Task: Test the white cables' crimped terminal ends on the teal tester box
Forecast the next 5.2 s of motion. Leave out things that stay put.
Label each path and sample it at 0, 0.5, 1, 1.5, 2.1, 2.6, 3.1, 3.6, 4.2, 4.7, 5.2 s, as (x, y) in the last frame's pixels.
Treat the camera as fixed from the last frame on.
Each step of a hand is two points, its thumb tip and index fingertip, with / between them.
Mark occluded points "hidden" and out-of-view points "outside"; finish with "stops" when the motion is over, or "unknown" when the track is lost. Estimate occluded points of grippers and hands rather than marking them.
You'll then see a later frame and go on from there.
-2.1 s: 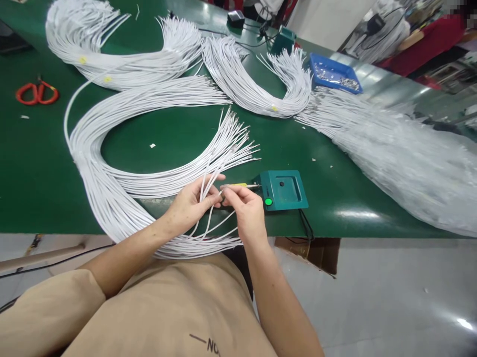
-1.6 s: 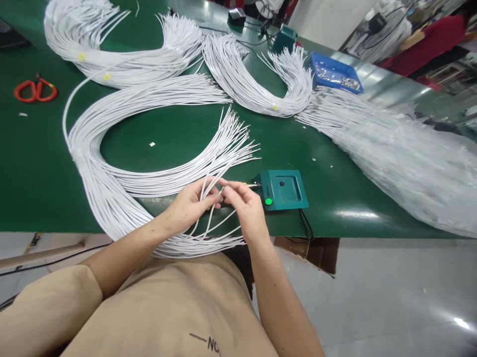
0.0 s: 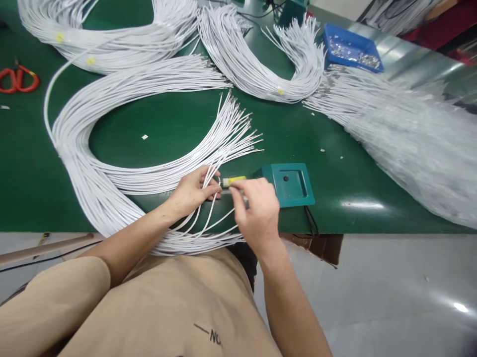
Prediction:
small bunch of white cables: (207, 184) (199, 191) (216, 202) (216, 196) (210, 190) (203, 189) (200, 190) (199, 187) (198, 186) (203, 185) (208, 183)
left hand: (223, 188)/(219, 175) (214, 188)/(212, 187) (225, 212)/(215, 202) (233, 205)/(216, 199) (228, 201)/(215, 197) (222, 189)/(205, 188) (219, 189)/(202, 191) (217, 187)/(201, 185) (215, 188)/(203, 185) (222, 188)/(225, 172) (225, 187)/(221, 174)
right hand: (234, 189)/(229, 188) (199, 222)/(197, 224) (239, 192)/(235, 192) (230, 189)/(231, 193) (227, 180)/(229, 184) (224, 181)/(221, 185) (221, 172)/(215, 179) (219, 180)/(215, 178) (220, 176)/(217, 176) (237, 180)/(235, 170) (246, 180)/(241, 181)

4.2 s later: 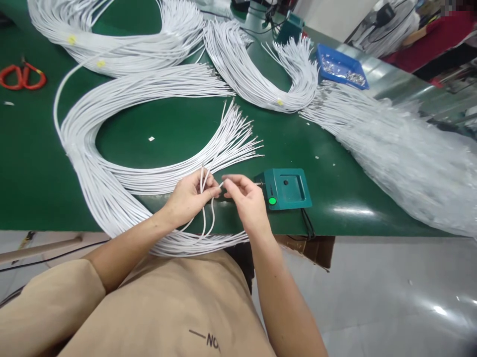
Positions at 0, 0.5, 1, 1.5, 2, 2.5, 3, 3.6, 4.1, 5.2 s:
small bunch of white cables: (206, 187) (210, 187) (214, 186) (215, 188) (206, 191) (206, 198) (205, 195) (215, 207) (213, 199) (214, 200)
left hand: (222, 190)/(210, 187) (228, 190)/(230, 175) (230, 189)/(226, 177) (227, 193)/(226, 181) (226, 195)/(222, 187) (224, 197)/(218, 187) (215, 194)/(208, 184) (228, 214)/(214, 204) (228, 201)/(213, 197) (225, 198)/(210, 197)
right hand: (228, 178)/(224, 178) (242, 183)/(240, 174) (249, 184)/(245, 184) (246, 182)/(244, 173) (212, 221)/(212, 225) (204, 218)/(208, 224) (205, 215)/(207, 227) (238, 192)/(234, 195) (255, 177)/(246, 180) (230, 181)/(227, 190)

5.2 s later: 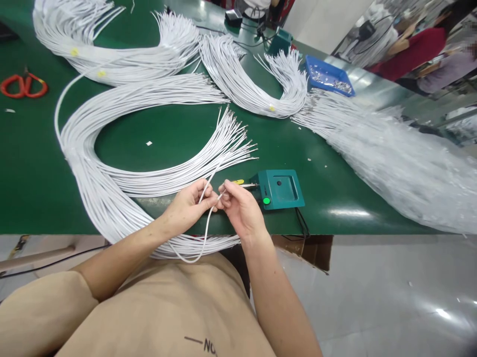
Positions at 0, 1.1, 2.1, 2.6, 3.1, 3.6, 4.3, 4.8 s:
small bunch of white cables: (209, 199) (211, 192) (213, 190) (205, 193) (224, 217) (244, 236) (224, 216) (217, 203)
left hand: (220, 197)/(206, 197) (224, 193)/(222, 182) (223, 193)/(221, 183) (220, 195)/(217, 186) (222, 219)/(222, 217) (244, 224)/(244, 212) (230, 213)/(226, 207) (223, 203)/(221, 200)
right hand: (224, 180)/(222, 190) (243, 184)/(239, 179) (241, 185)/(234, 178) (200, 232)/(198, 238) (234, 220)/(231, 216) (279, 222)/(267, 225) (237, 206)/(236, 202) (231, 187)/(230, 188)

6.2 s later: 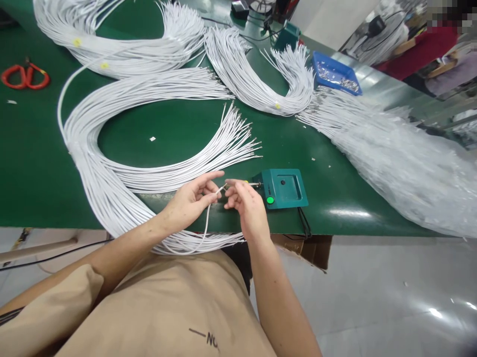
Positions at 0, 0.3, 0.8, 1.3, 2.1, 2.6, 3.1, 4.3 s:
left hand: (220, 195)/(224, 174) (222, 198)/(227, 179) (223, 198)/(230, 182) (226, 191)/(228, 180) (227, 192)/(225, 180) (227, 193)/(223, 180) (223, 196)/(218, 194) unknown
right hand: (234, 183)/(226, 183) (224, 189)/(221, 195) (233, 183)/(226, 190) (238, 187)/(234, 182) (244, 184)/(241, 182) (234, 196)/(230, 193) (200, 240)/(199, 244) (276, 216)/(280, 178)

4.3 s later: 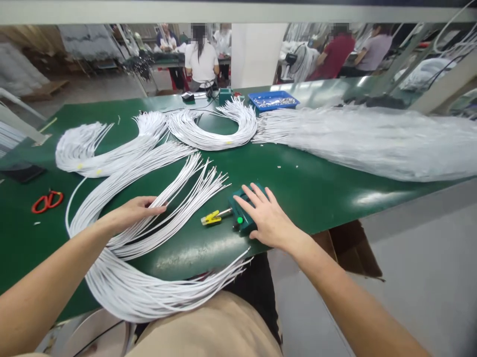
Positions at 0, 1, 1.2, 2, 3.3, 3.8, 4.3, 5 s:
thick bunch of white cables with terminals: hidden (193, 217) (187, 225) (190, 223) (186, 227) stops
right hand: (252, 230)/(235, 196) (215, 191)/(212, 199) (208, 199)/(213, 207) (202, 214)/(204, 220) (199, 214)/(203, 215) (198, 213)/(200, 216) (202, 203)/(197, 210) (198, 210)/(197, 213)

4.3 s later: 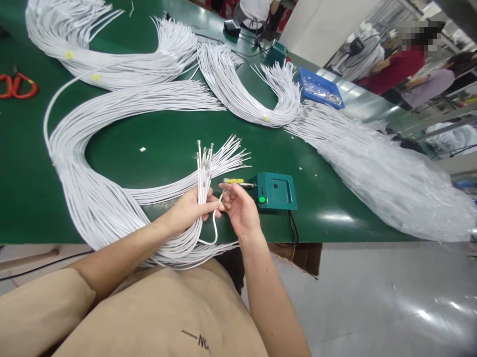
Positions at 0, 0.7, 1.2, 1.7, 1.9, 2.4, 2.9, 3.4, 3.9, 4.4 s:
thick bunch of white cables with terminals: (202, 201) (202, 200) (205, 197) (207, 190) (209, 187) (210, 186) (205, 186) (203, 191) (208, 199) (206, 193)
left hand: (224, 204)/(213, 198) (222, 203)/(217, 191) (223, 204)/(229, 190) (227, 193)/(224, 180) (228, 189)/(223, 178) (225, 189)/(225, 178) (224, 191)/(221, 177) (223, 193)/(221, 186) (226, 203)/(217, 200) (227, 197)/(215, 194)
right hand: (230, 183)/(221, 188) (225, 190)/(220, 190) (224, 198)/(221, 203) (240, 187)/(237, 182) (241, 186)/(237, 183) (242, 182)/(236, 182) (220, 205)/(217, 207) (209, 243)/(204, 247) (226, 191)/(226, 192) (231, 187)/(224, 188)

